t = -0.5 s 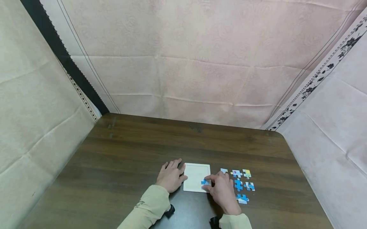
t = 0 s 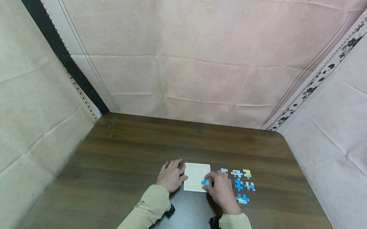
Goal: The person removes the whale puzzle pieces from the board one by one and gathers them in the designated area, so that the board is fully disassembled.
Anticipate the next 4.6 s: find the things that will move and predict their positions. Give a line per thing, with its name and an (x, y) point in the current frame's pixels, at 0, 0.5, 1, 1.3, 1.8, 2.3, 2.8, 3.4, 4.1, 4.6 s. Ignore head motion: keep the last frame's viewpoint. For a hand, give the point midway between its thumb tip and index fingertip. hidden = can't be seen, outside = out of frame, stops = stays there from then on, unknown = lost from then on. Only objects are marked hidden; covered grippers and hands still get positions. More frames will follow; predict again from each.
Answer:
blue corner jigsaw piece: (205, 183) (205, 184) (203, 184) (207, 184) (225, 183) (255, 191) (256, 199) stops
right hand: (202, 184) (202, 183) (202, 181) (206, 182) (224, 182) (255, 188) (256, 196) (256, 198) stops

